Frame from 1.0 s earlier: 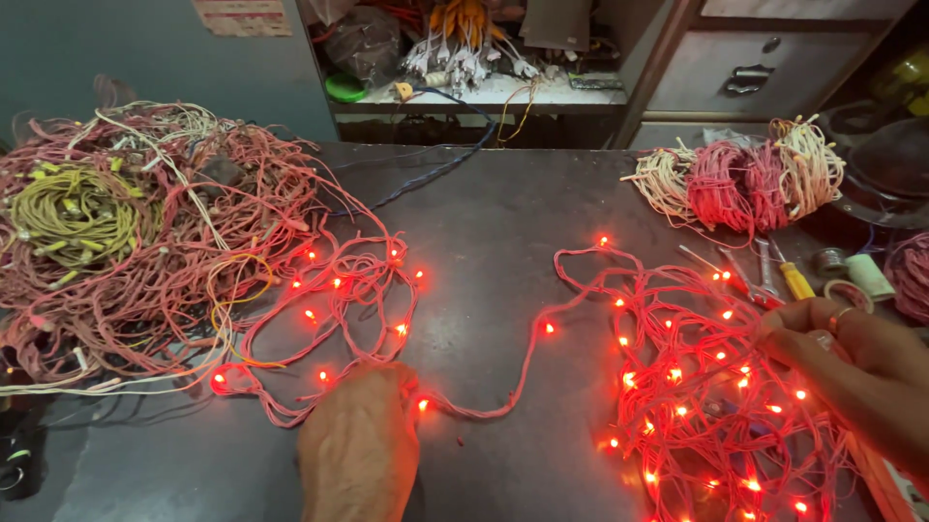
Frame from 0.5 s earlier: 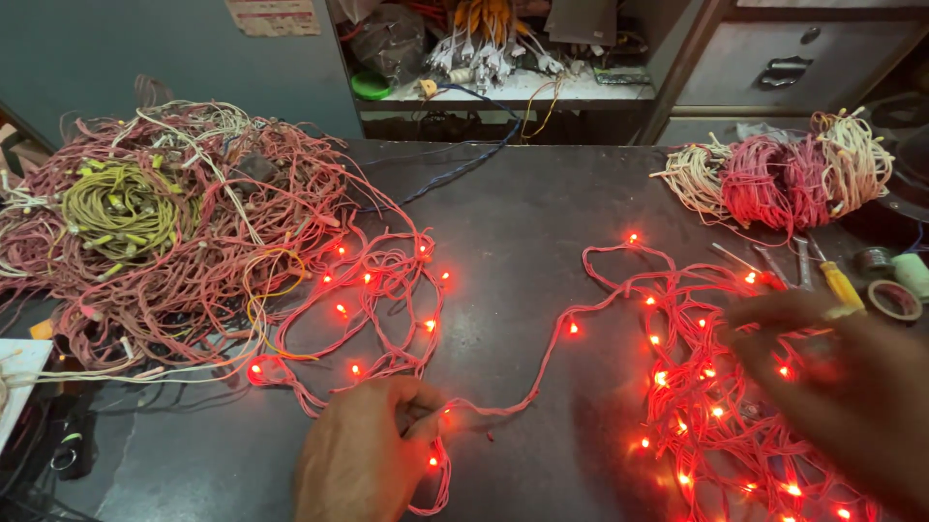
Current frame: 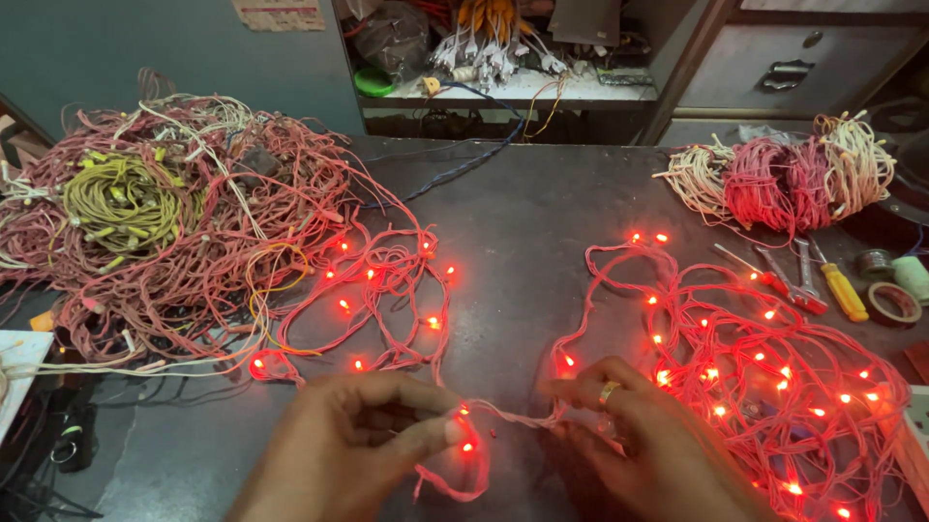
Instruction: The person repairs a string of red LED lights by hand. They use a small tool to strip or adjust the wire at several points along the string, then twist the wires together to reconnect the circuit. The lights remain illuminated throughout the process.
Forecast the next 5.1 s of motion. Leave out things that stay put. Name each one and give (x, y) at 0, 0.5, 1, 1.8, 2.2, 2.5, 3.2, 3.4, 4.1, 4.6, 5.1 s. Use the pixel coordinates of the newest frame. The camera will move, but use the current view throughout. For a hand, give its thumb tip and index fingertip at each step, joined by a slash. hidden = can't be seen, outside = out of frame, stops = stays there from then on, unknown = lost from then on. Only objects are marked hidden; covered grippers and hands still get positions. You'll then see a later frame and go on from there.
string of lit red LED lights: (668, 362) (667, 365) (659, 367) (669, 314) (661, 316) (655, 356) (668, 366) stops
small clear-handled tester screwdriver: (586, 419) (629, 430) (772, 373) (770, 415) (769, 439) (768, 454) hidden hidden hidden (639, 448) (624, 434)
left hand: (446, 427)/(442, 410) (472, 451)/(441, 382) (381, 395)/(355, 355) (411, 404)/(380, 376) (420, 400)/(389, 369) (446, 402)/(425, 344) (494, 456)/(489, 420) (519, 437)/(518, 366) (488, 416)/(482, 395) (520, 449)/(507, 435) (533, 465)/(511, 448)
right hand: (566, 434)/(550, 405) (586, 444)/(567, 427) (692, 370)/(675, 344) (561, 316)/(567, 302) (553, 347)/(559, 343) (680, 451)/(679, 440) (770, 463)/(750, 437) (741, 449)/(718, 419) (616, 517)/(640, 517) (591, 462)/(601, 425) (584, 435)/(582, 410)

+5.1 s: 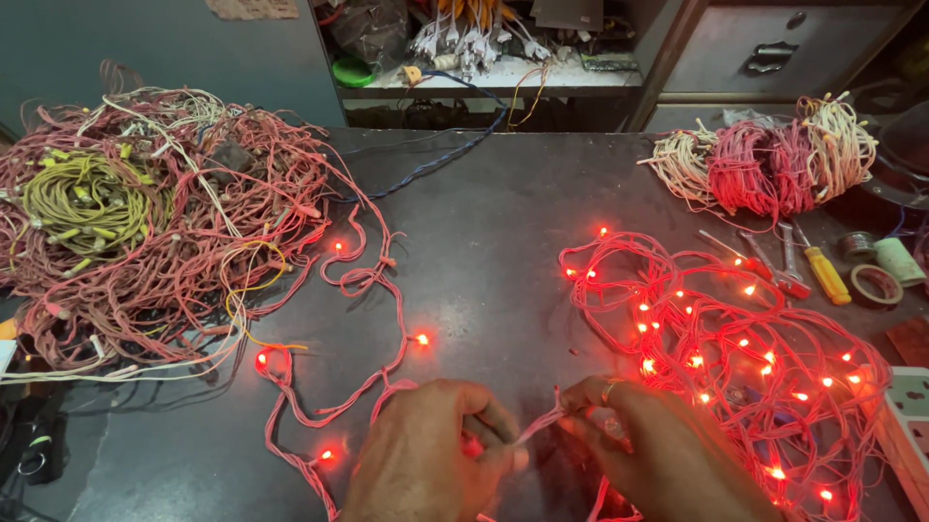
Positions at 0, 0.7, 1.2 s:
left hand: (518, 459)/(496, 442) (530, 397)/(523, 398) (522, 415)/(509, 423)
right hand: (570, 427)/(568, 401) (564, 448)/(562, 433) (569, 458)/(577, 441)

